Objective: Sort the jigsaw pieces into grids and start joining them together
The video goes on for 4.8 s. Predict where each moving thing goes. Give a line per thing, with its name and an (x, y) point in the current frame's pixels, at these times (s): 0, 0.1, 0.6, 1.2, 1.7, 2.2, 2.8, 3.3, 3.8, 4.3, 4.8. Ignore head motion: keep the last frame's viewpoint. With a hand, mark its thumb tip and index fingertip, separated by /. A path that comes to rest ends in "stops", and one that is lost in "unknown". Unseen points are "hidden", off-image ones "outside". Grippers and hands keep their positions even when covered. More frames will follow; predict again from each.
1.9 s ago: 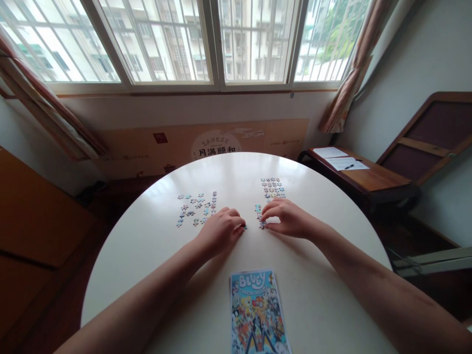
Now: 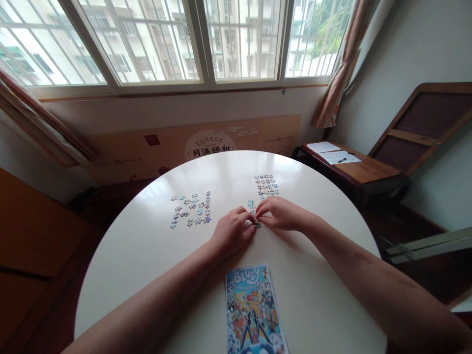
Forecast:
left hand: (253, 226)/(255, 224) (253, 226)/(255, 224) (250, 227)/(259, 226) (247, 226)/(252, 228) (252, 228)/(257, 229) (252, 228)/(258, 229) (177, 195)/(187, 201) (161, 198)/(169, 198) (161, 200)/(170, 200) (158, 199)/(165, 203) (168, 196)/(174, 202)
right hand: (261, 218)/(256, 224) (262, 218)/(256, 224) (261, 217)/(256, 224) (260, 217)/(255, 223) (263, 219)/(259, 222) (263, 223)/(257, 221) (260, 202)/(263, 216) (259, 203)/(260, 219) stops

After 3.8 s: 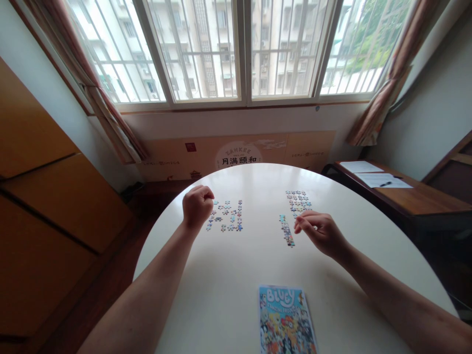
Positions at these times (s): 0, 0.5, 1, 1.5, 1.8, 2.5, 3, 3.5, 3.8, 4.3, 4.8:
small multicolored jigsaw piece: (240, 220) (240, 220) (240, 220) (241, 222) (257, 225) (273, 245) (280, 244) (287, 241) (291, 239) stops
left hand: (205, 200)/(212, 202) (203, 199)/(208, 203) (211, 197)/(215, 204) (236, 221)/(242, 226) (255, 227)/(257, 235) (268, 244)/(273, 250) (274, 243)/(280, 244) (283, 241)/(289, 241) stops
right hand: (298, 218)/(297, 236) (298, 219)/(297, 237) (298, 220)/(298, 238) (294, 221)/(295, 236) (293, 220)/(295, 233) (293, 240)/(288, 240) (292, 235)/(287, 236) (293, 233)/(287, 238) (292, 233)/(287, 237) stops

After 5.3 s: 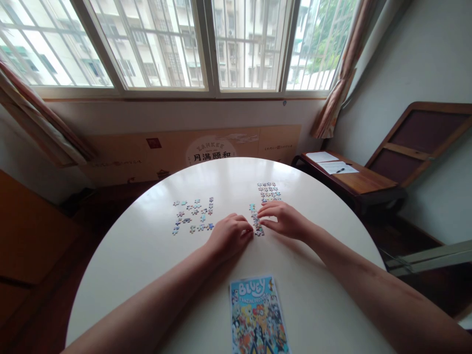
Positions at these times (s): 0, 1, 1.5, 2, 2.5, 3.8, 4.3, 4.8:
left hand: (250, 233)/(253, 235) (244, 249)/(243, 255) (235, 234)/(234, 242) (250, 230)/(241, 240) (246, 238)/(240, 244) (242, 249)/(244, 252) (242, 247)/(239, 254) (244, 242)/(240, 249)
right hand: (260, 223)/(256, 221) (264, 215)/(260, 215) (264, 215)/(260, 216) (263, 216)/(259, 216) (262, 217)/(258, 217) (262, 217)/(258, 218) (263, 216)/(259, 217) (265, 213)/(261, 213)

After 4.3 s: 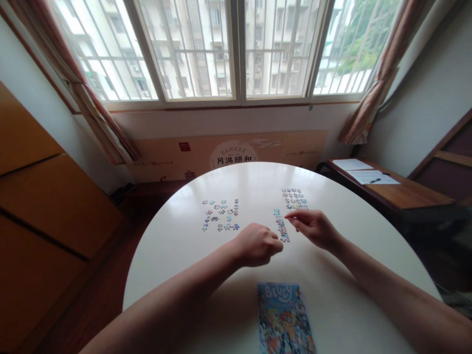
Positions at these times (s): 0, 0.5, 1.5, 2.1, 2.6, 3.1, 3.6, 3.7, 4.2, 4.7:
pink and blue jigsaw piece: (235, 212) (235, 212) (235, 212) (235, 212) (235, 212) (235, 212) (259, 220) (258, 229) stops
left hand: (268, 245)/(265, 252) (271, 241)/(267, 247) (209, 185)/(203, 201) (208, 187)/(206, 198) (224, 204)/(232, 204) (229, 208)/(233, 208) (248, 220)/(259, 224) (247, 221)/(259, 228) (246, 217)/(255, 221) (253, 222)/(262, 229)

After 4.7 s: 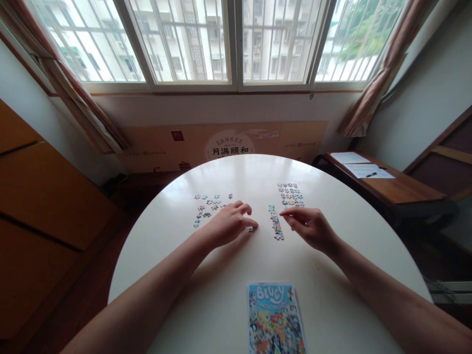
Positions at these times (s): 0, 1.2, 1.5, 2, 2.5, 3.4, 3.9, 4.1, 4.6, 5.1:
pink and blue jigsaw piece: (251, 229) hidden hidden hidden (228, 211) stops
left hand: (247, 222)/(256, 229) (248, 216)/(242, 212) (236, 203)/(235, 200) (234, 208)/(234, 211) (211, 186)/(213, 189) (208, 220)/(198, 223) (187, 217)/(184, 220) (186, 219)/(183, 222) (199, 217)/(192, 218) (192, 219)/(192, 218)

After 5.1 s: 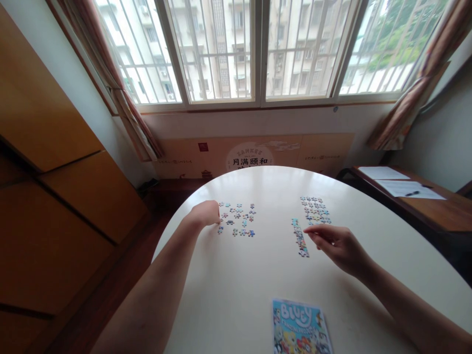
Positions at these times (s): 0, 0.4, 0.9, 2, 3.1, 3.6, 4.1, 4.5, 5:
left hand: (218, 223)/(217, 222) (217, 224)/(214, 222) (213, 220)/(210, 221) (218, 221)/(212, 223) (222, 221)/(216, 227) (218, 204)/(215, 211) (218, 204)/(219, 198) (219, 205)/(222, 205) (215, 211)/(216, 211)

